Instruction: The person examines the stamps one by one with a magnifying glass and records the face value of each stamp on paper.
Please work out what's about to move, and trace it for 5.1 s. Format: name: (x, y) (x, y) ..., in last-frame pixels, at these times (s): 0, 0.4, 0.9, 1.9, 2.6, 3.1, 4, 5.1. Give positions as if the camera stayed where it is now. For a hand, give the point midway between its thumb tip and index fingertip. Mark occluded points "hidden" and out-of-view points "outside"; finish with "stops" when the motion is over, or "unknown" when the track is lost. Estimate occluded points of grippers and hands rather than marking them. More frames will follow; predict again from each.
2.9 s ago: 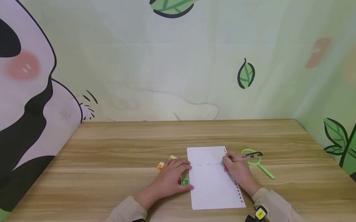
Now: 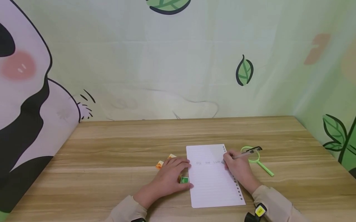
clear and black pen: (242, 155) (243, 155) (240, 157) (230, 169) (228, 175) (240, 177) (250, 187) (246, 190)
left hand: (189, 170) (189, 170) (189, 170) (188, 170) (186, 168) (180, 164) (163, 161) (161, 163)
right hand: (219, 154) (218, 151) (218, 150) (221, 151) (229, 145) (231, 144) (232, 153) (230, 160)

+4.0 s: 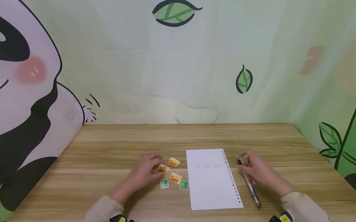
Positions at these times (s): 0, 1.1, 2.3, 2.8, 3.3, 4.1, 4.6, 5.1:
clear and black pen: (248, 182) (243, 186) (240, 182) stops
green magnifying glass: (243, 160) (243, 160) (243, 160) (253, 165) (246, 152) (208, 147) (185, 161) (172, 171)
right hand: (231, 157) (230, 164) (252, 168) (253, 167) (247, 157) (211, 149) (193, 160) (183, 168)

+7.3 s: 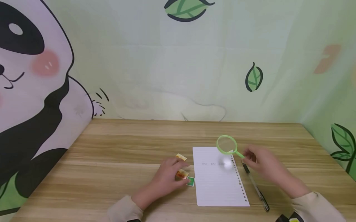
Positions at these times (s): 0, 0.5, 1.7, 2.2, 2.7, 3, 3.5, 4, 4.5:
clear and black pen: (255, 186) (255, 186) (255, 186) (255, 186) (255, 186) (255, 186) (255, 185) (255, 178) (246, 166)
green magnifying glass: (235, 151) (253, 150) (264, 164) (260, 156) stops
left hand: (186, 168) (192, 171) (193, 171) unknown
right hand: (235, 155) (253, 163) (264, 173) (254, 165) (242, 166) (239, 168) (238, 168) (239, 164) (237, 157)

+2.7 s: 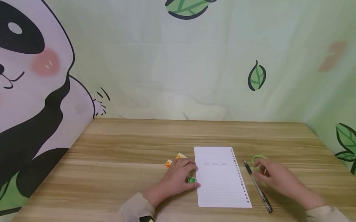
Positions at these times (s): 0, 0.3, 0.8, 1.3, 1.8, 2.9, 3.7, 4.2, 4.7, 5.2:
clear and black pen: (257, 186) (257, 186) (257, 186) (257, 180) (247, 170) (242, 165) (241, 162) (236, 163) (226, 165) (226, 164)
right hand: (244, 167) (241, 168) (240, 168) (241, 165) (239, 158) (225, 152) (221, 150) (211, 155) (205, 158) (205, 159)

